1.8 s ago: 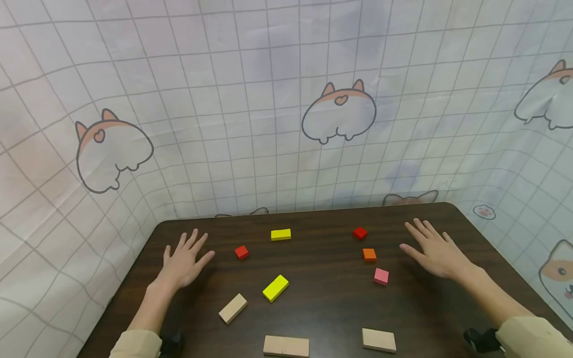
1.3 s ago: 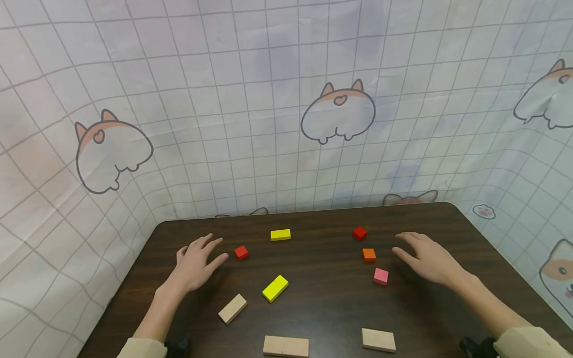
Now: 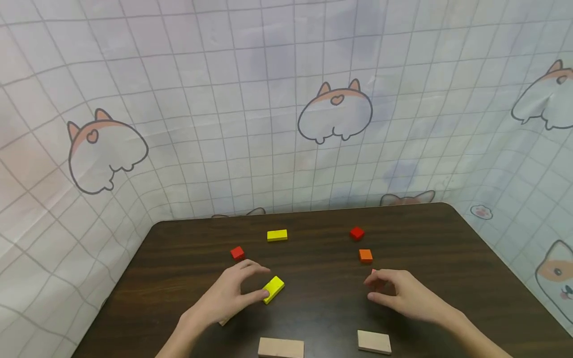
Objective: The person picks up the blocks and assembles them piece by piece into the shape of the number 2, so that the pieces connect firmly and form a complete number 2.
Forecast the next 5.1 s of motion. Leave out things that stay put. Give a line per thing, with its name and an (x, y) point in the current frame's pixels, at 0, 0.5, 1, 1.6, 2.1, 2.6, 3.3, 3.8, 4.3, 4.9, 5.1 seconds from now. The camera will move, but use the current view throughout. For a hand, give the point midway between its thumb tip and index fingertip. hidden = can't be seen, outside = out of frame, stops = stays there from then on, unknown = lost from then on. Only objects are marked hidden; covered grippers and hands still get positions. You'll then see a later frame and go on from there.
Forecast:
short plain wooden block: (374, 342) (374, 342) (374, 342) (373, 341) (372, 340) (361, 324) (335, 317) stops
left hand: (271, 280) (286, 313) (284, 334) (281, 339) stops
right hand: (362, 286) (360, 310) (362, 324) (364, 334) (363, 334) (351, 320) (326, 314) stops

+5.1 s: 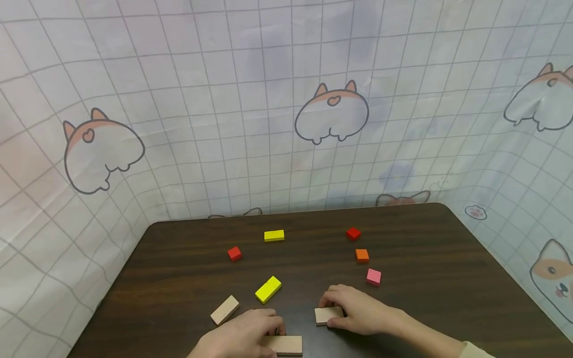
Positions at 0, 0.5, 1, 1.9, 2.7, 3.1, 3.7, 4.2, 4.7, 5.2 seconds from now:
long plain wooden block: (280, 345) (280, 332) (286, 317) (296, 312) (296, 316) (296, 316) (300, 315) (294, 317) stops
left hand: (280, 340) (279, 331) (284, 316) (294, 311) (295, 314) (295, 314) (296, 308) (288, 296) (269, 293) (250, 291)

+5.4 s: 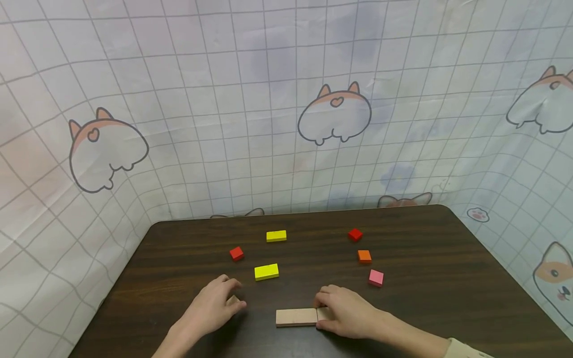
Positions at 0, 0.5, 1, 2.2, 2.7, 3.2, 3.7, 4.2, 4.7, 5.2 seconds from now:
short plain wooden block: hidden (230, 305) (228, 308) (238, 296) (254, 290) (271, 289) (284, 288) (292, 292) stops
left hand: (246, 294) (240, 299) (235, 303) (245, 292) (260, 287) (276, 284) (287, 284) (294, 288) (296, 289) (291, 295)

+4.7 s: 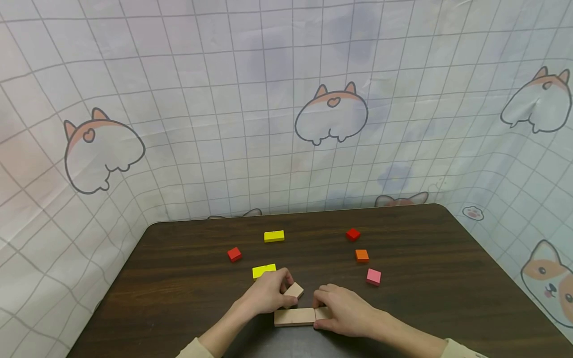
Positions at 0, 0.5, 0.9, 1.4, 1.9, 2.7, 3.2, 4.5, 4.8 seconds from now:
yellow rectangular block: (263, 271) (263, 271) (263, 271) (263, 271) (263, 271) (263, 271) (263, 271) (271, 264) (276, 262)
left hand: (294, 289) (289, 295) (287, 299) (287, 297) (287, 303) stops
right hand: (313, 314) (312, 313) (311, 313) (309, 294) (307, 266) (288, 257) (276, 265) (278, 261) (283, 257)

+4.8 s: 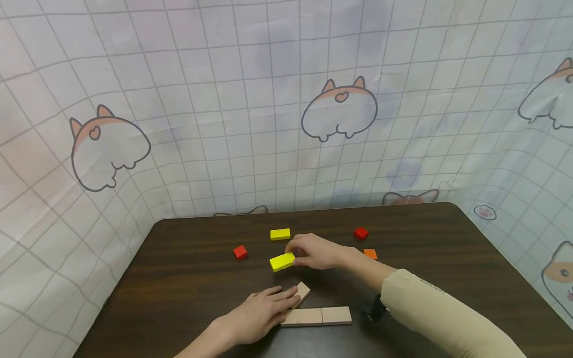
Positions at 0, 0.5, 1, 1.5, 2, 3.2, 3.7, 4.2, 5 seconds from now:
yellow rectangular block: (282, 262) (293, 261) (306, 264) (312, 269) (314, 277) stops
right hand: (289, 256) (299, 256) (311, 258) (316, 262) (316, 268) (322, 267) (344, 265) (367, 266) (376, 275)

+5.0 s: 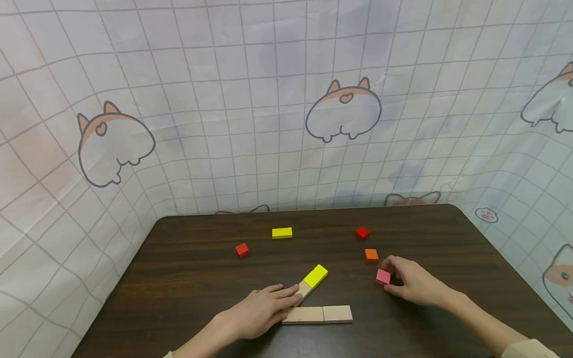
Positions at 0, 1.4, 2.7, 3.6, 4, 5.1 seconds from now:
small pink square block: (383, 277) (360, 265) (329, 252) (325, 261) stops
right hand: (377, 275) (357, 263) (327, 251) (323, 258) (323, 259) (348, 248)

